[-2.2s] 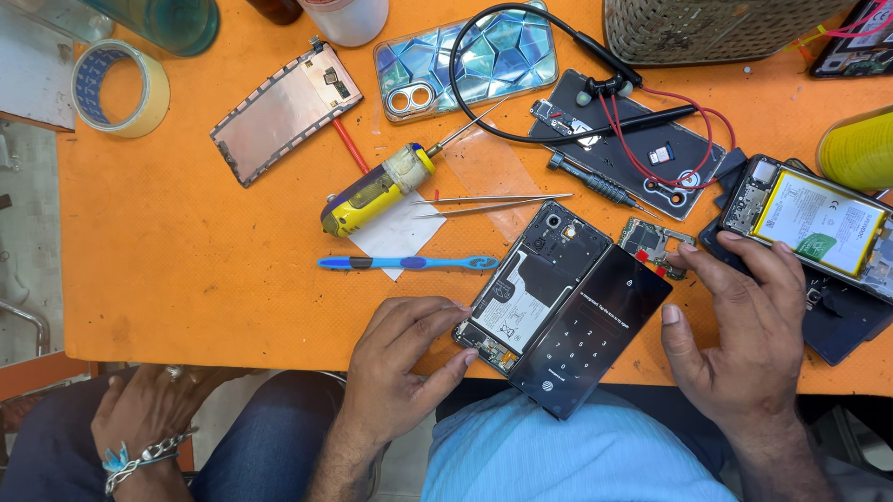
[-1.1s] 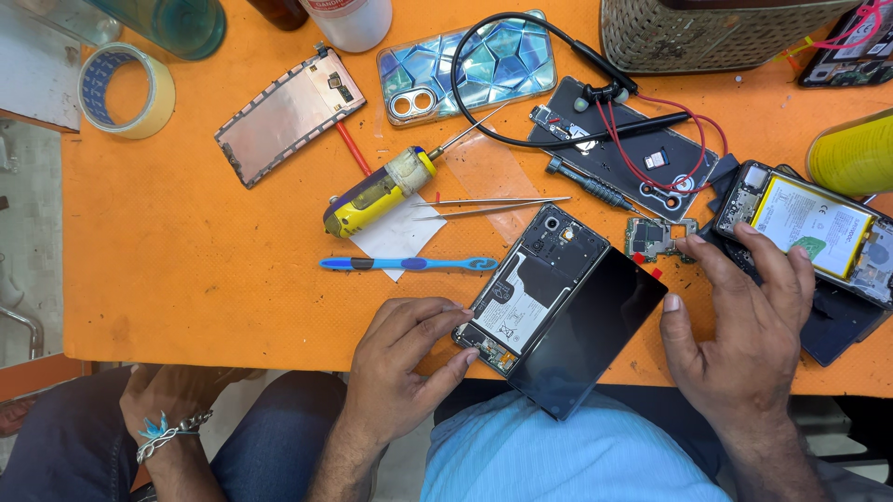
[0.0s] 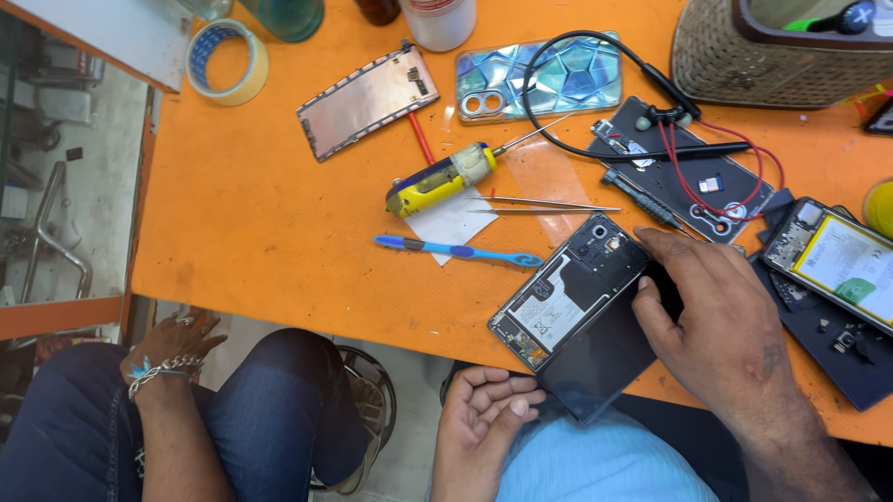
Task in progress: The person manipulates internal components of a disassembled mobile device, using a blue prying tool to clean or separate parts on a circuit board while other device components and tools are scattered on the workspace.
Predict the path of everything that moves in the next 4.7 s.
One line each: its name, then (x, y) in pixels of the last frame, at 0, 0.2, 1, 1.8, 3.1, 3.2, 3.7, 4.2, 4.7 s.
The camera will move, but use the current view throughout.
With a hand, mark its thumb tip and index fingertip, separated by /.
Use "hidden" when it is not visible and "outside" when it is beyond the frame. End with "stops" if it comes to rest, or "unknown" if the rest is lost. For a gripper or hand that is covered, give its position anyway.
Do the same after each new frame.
opened smartphone with attached display: (586, 315) (581, 319) (488, 334) (474, 340) (418, 339) (409, 337) (332, 305) (327, 275) (329, 270)
blue toothbrush: (458, 251) (458, 251) (458, 251) (402, 249) (475, 198) stops
yellow electric screwdriver: (441, 179) (441, 179) (441, 179) (449, 166) (470, 143) stops
left hand: (519, 399)/(504, 375) (516, 396)/(504, 377) (439, 379)/(451, 370) (413, 380)/(430, 371) (359, 386)/(382, 371) (353, 386)/(375, 369) (301, 364)/(324, 354) (295, 331)/(312, 320) (283, 330)/(278, 328)
right hand: (644, 283)/(648, 233) (636, 285)/(636, 237) (535, 306)/(533, 255) (415, 250)/(394, 237) (526, 416)/(510, 418) (514, 411)/(500, 414) (416, 344)/(407, 347) (410, 290)/(399, 301) (436, 283)/(420, 296)

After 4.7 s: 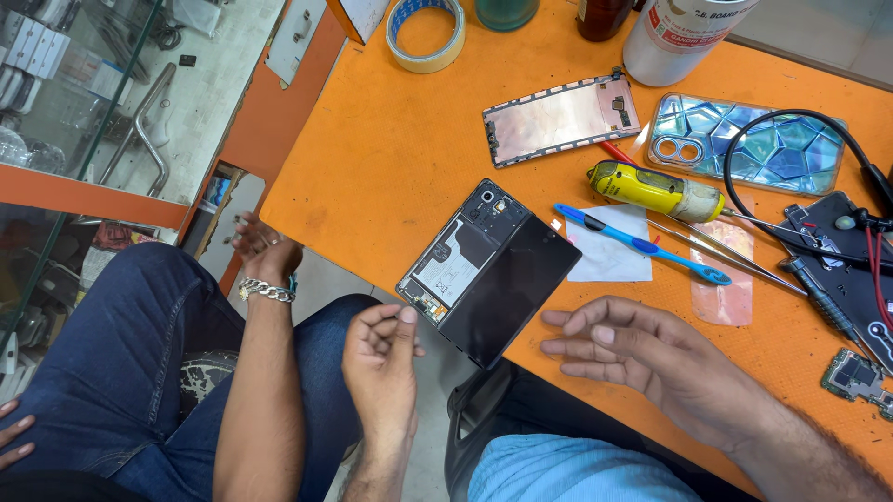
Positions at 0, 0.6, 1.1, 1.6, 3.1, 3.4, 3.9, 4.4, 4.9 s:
opened smartphone with attached display: (488, 273) (500, 274) (496, 274) (496, 273) (542, 287) stops
blue toothbrush: (642, 245) (642, 245) (642, 245) (642, 245) (642, 245) (642, 245) (650, 255) (807, 448) (734, 407)
small circuit board: (857, 381) (857, 381) (857, 381) (857, 381) outside outside (858, 478) stops
left hand: (409, 312)/(400, 308) (475, 246)/(450, 225) (474, 248)/(440, 234) (474, 248)/(440, 231) outside (885, 435)/outside (733, 316)/(759, 294) (853, 484)/outside (822, 477)/(872, 459)
right hand: (606, 324)/(572, 329) (663, 404)/(632, 385) (693, 411)/(653, 393) (691, 413)/(657, 393) outside outside outside (843, 501)/outside (858, 498)/outside

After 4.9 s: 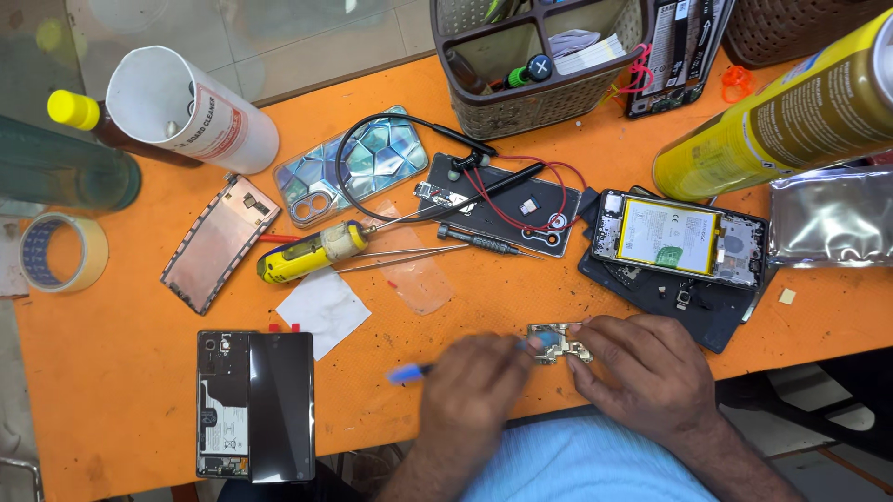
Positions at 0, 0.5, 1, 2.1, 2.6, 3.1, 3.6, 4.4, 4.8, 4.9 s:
blue toothbrush: (472, 358) (463, 350) (468, 356) (469, 364) (465, 370) (464, 370) (468, 366) (470, 369) (464, 373) (451, 363)
small circuit board: (560, 343) (555, 346) (549, 348) (547, 349) (547, 349) (547, 349) (547, 349) (548, 350) (541, 352) (542, 353)
left hand: (521, 378)/(533, 341) (506, 371)/(520, 336) (511, 369)/(521, 345) (512, 374)/(531, 344) (509, 374)/(515, 349) (506, 377)/(516, 350) (506, 370)/(521, 344) (510, 371)/(525, 344) (514, 358)/(509, 349) (512, 361)/(508, 350)
right hand: (576, 356)/(579, 328) (575, 356)/(579, 327) (573, 352)/(564, 329) (650, 414)/(652, 398) (556, 355)/(554, 340) (552, 359)/(548, 342) (589, 468)/(566, 435) (573, 385)/(568, 329) (571, 384)/(565, 338) (572, 385)/(566, 338)

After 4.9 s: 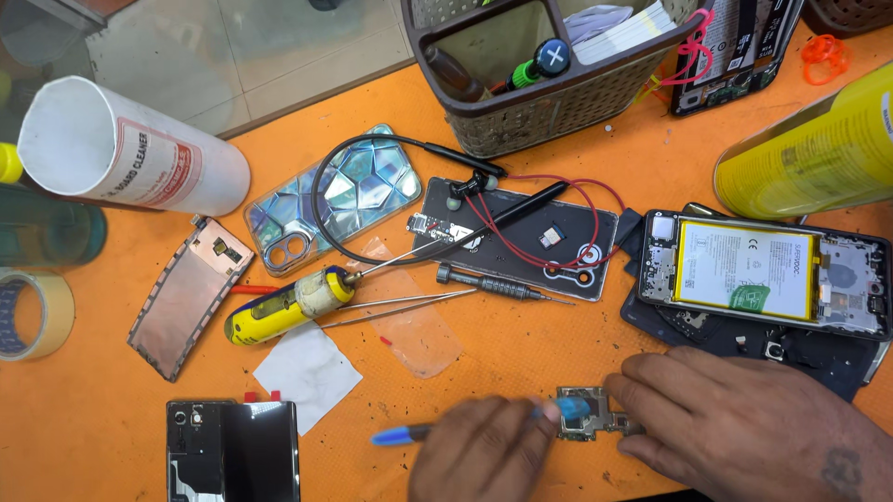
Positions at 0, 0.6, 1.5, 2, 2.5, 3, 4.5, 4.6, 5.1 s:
blue toothbrush: (481, 424) (490, 423) (472, 402) (495, 410) (491, 408) (503, 436) (487, 422) (487, 426) (491, 437)
right hand: (637, 453)/(623, 390) (631, 447)/(621, 385) (640, 456)/(627, 395) (636, 460)/(635, 402) (635, 462)/(640, 406) (640, 465)/(635, 400) (634, 464)/(621, 398) stops

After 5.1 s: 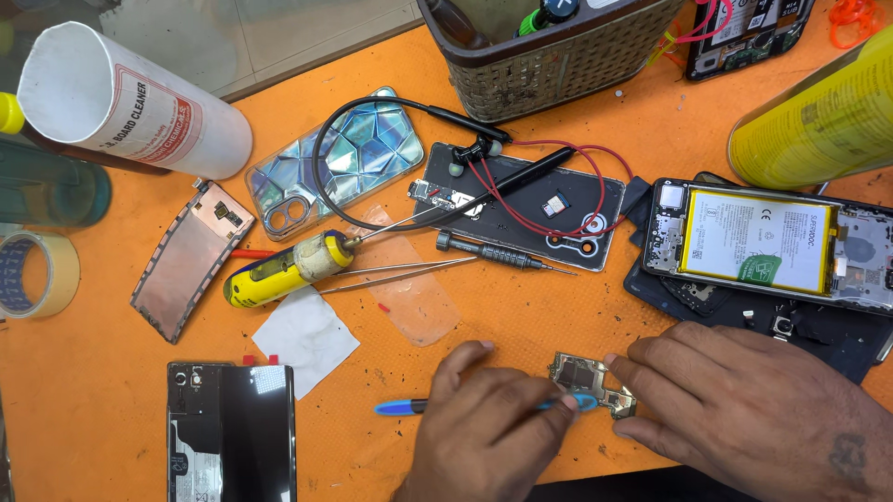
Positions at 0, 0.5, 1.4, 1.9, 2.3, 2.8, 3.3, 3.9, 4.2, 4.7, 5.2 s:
blue toothbrush: (486, 404) (477, 394) (487, 380) (498, 385) (495, 373) (483, 362) (493, 375) (501, 416) (492, 412) (504, 420) (507, 418)
left hand: (560, 411)/(556, 404) (558, 410)/(565, 391) (568, 400)/(573, 366) (571, 398)/(577, 379) (571, 400)/(575, 379) (573, 396)/(578, 386) (570, 393)/(571, 379) (568, 395)/(568, 401) (568, 403)/(566, 405) (568, 397)/(563, 406) (584, 410)/(581, 403)
right hand: (633, 437)/(624, 375) (634, 440)/(629, 376) (637, 443)/(629, 374) (636, 442)/(627, 375) (635, 442)/(627, 373) (638, 439)/(626, 371) (638, 439)/(628, 372) (641, 439)/(635, 378) (636, 438)/(634, 374) (637, 437)/(633, 376) (647, 442)/(646, 379)

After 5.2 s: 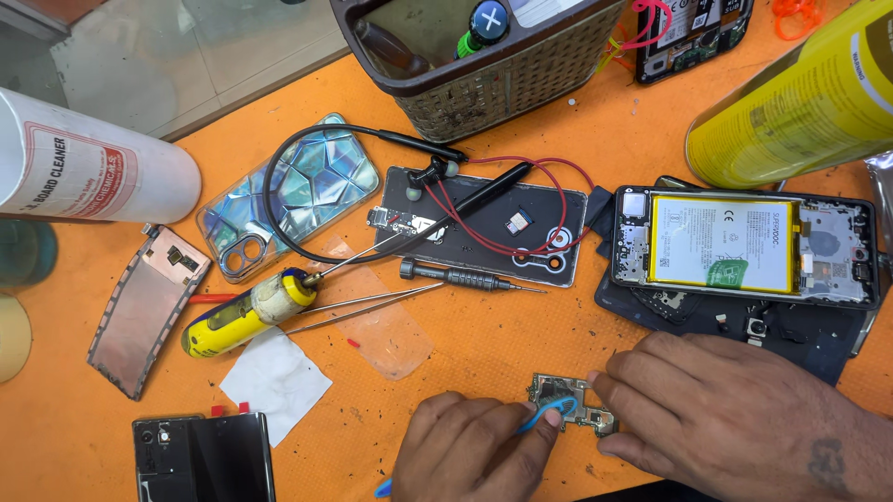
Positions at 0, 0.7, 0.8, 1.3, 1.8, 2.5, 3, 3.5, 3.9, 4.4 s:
blue toothbrush: (476, 448) (471, 425) (463, 418) (465, 428) (456, 419) (462, 420) (449, 411) (445, 413) (444, 407) (454, 416)
small circuit board: (572, 404) (562, 394) (566, 394) (555, 395) stops
left hand: (553, 432)/(548, 426) (530, 415)/(535, 388) (526, 412)/(528, 385) (524, 420)/(525, 391) (524, 419)/(525, 391) (518, 407)/(515, 386) (521, 420)/(526, 394) (521, 411)/(518, 391) stops
right hand: (620, 457)/(615, 391) (596, 460)/(619, 401) (603, 459)/(608, 394) (619, 447)/(609, 402) (634, 445)/(588, 416) (634, 450)/(586, 418) (636, 457)/(593, 424) stops

